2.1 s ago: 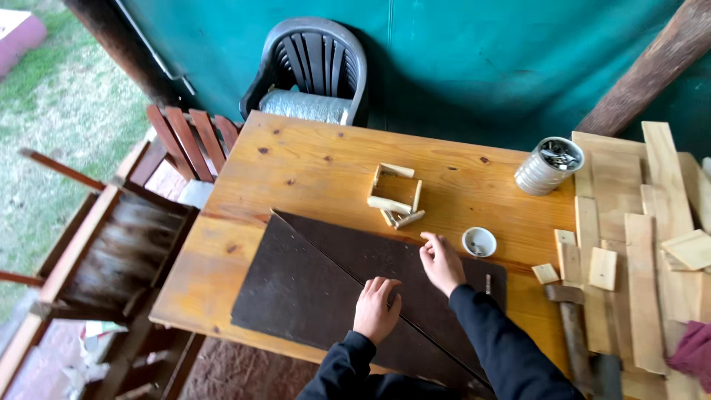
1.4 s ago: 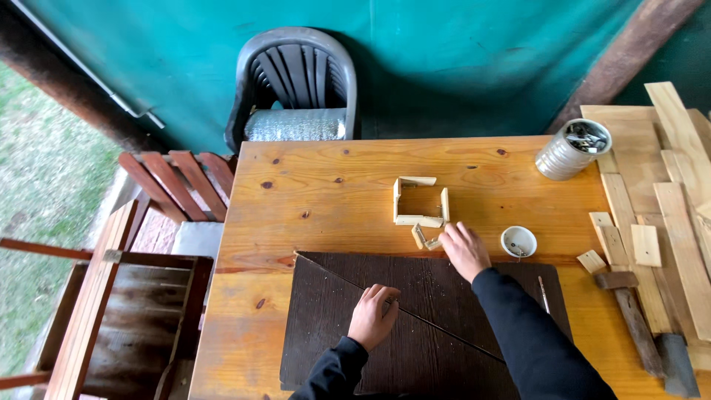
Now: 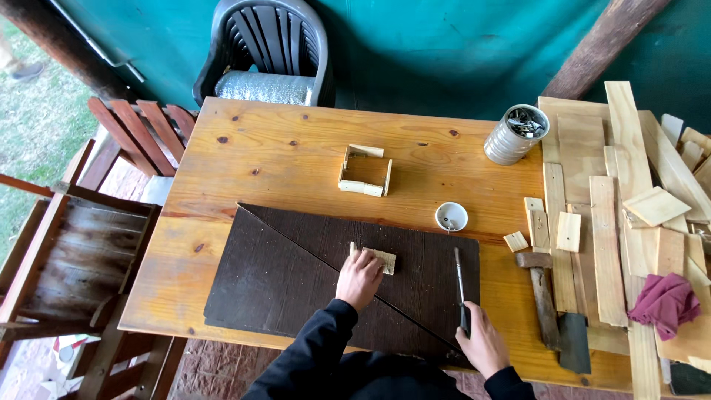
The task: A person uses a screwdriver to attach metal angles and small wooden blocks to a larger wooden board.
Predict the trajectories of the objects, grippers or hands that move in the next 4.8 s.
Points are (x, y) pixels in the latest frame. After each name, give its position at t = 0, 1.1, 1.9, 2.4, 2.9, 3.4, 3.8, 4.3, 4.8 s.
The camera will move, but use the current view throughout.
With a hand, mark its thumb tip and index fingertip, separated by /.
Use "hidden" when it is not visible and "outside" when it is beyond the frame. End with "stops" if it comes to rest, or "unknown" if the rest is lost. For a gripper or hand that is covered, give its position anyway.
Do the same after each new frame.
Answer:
green and black screwdriver: (461, 298) (383, 257) (371, 254) (366, 248) (370, 241) (373, 241) (362, 243) stops
left hand: (382, 266)/(381, 265) (371, 292)/(379, 269) (376, 269)/(374, 263) (375, 266)/(372, 264) (380, 270)/(371, 263) stops
right hand: (459, 328)/(465, 304) (408, 271)/(404, 246) (382, 263)/(384, 242) (377, 260)/(386, 252) (385, 255)/(387, 244) (394, 251)/(389, 238) (382, 256)/(372, 246) (380, 259)/(384, 236) (386, 255)/(381, 240)

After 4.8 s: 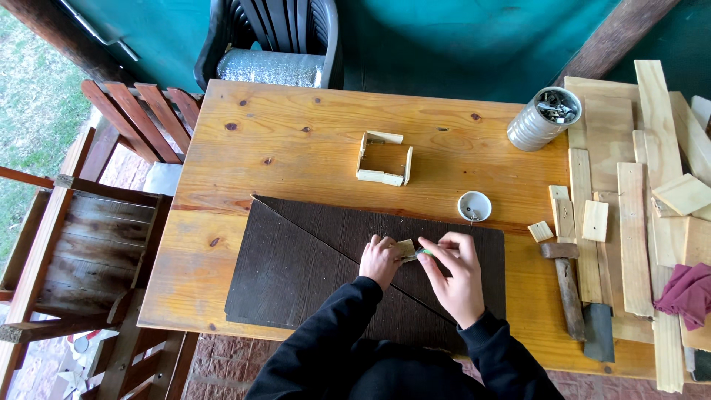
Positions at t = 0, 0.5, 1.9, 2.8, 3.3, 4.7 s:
green and black screwdriver: (419, 252) (417, 255) (447, 256) (460, 232) (474, 223) (431, 248)
right hand: (425, 255)/(421, 239) (423, 258)/(421, 243) (455, 244)/(447, 231) (449, 230)/(449, 227) (464, 220)/(463, 214) (433, 243)/(430, 226)

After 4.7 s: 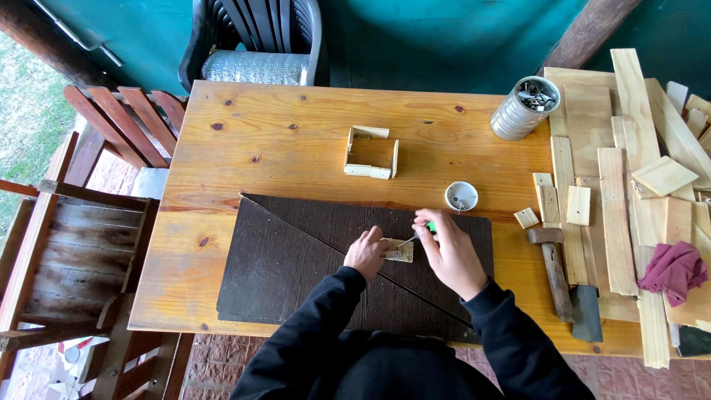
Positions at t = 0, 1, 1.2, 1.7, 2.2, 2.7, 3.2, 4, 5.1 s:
green and black screwdriver: (418, 234) hidden hidden (397, 245) (397, 244) (392, 244) (391, 247) (389, 241) (383, 249)
small pale wooden block: (399, 250) (387, 245) (385, 243) (385, 244) (387, 244) (384, 246) (390, 243) (384, 243) (392, 242)
left hand: (382, 255)/(386, 251) (380, 255)/(384, 253) (381, 255)/(384, 249) (381, 259)/(381, 232) stops
right hand: (420, 229)/(416, 214) (389, 250)/(388, 247) (385, 249)/(384, 246) (389, 248)/(391, 224) (392, 246)/(391, 228) (391, 249)/(383, 227) (385, 252)/(386, 236) (392, 241)/(385, 226) (389, 254)/(383, 242)

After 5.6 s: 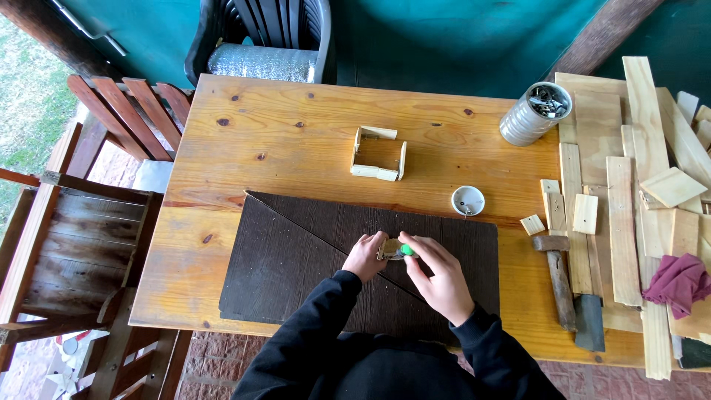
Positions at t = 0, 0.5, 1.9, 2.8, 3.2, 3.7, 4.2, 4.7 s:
green and black screwdriver: (402, 251) (432, 245) (486, 215) (431, 264) (440, 267) (446, 269) (431, 259) (418, 253)
small pale wooden block: (393, 247) (402, 248) (404, 249) (408, 244) (402, 247) (403, 247) (355, 239) (237, 266)
small wooden block with metal angle bracket: (381, 249) (380, 249) (383, 251) (396, 252) (418, 279) (428, 283) (417, 269) (402, 260)
left hand: (385, 260)/(388, 239) (385, 260)/(387, 239) (385, 261)/(389, 239) (405, 264)/(399, 235) (410, 283)/(412, 261) (407, 257)/(411, 250) (352, 255)/(342, 229) (249, 273)/(227, 267)
right hand: (407, 257)/(397, 236) (447, 235)/(437, 217) (478, 211)/(477, 205) (411, 268)/(407, 256) (418, 271)/(415, 263) (429, 276)/(431, 267) (419, 263)/(423, 260) (407, 255)/(412, 251)

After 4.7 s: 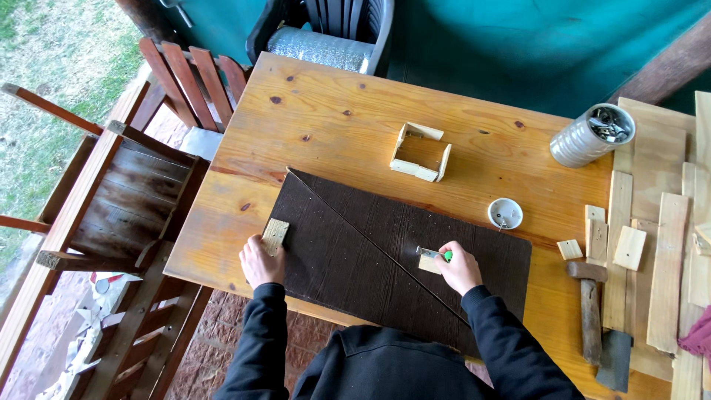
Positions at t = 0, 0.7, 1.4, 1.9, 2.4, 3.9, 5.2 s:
green and black screwdriver: (448, 257) (480, 257) (477, 266) (470, 264) (465, 261) (462, 252) (466, 256)
left hand: (280, 246)/(261, 237) (432, 290)/(437, 279) (436, 271)/(436, 261) (436, 264)/(435, 254) stops
right hand: (437, 257)/(441, 253) (471, 256)/(477, 244) (478, 262)/(478, 259) (469, 262)/(469, 260) (455, 257)/(459, 248) (467, 252)/(459, 231) (464, 256)/(464, 236)

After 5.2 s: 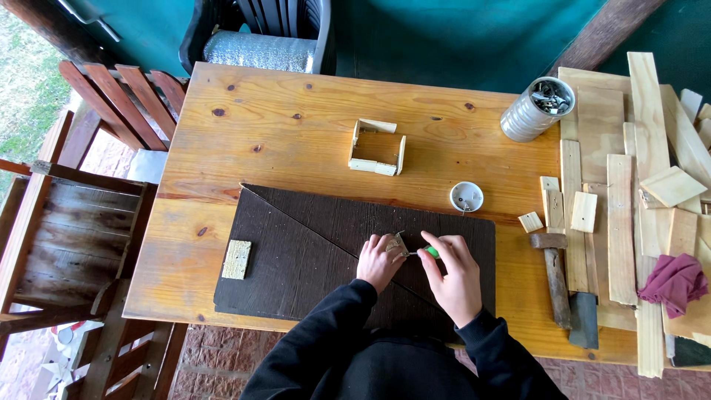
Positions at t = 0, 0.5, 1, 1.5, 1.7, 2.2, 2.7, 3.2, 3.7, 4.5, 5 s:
green and black screwdriver: (425, 252) (417, 257) (420, 256) (423, 253) (419, 258) (419, 260) (454, 250) (455, 277) (482, 210) (448, 243) (425, 245)
right hand: (423, 252)/(421, 232) (421, 262)/(414, 250) (426, 259)/(421, 243) (431, 257)/(425, 238) (421, 265)/(417, 249) (424, 267)/(421, 255) (457, 252)/(442, 247) (410, 266)/(413, 263) (473, 208)/(471, 202) (454, 240)/(457, 219) (424, 246)/(428, 231)

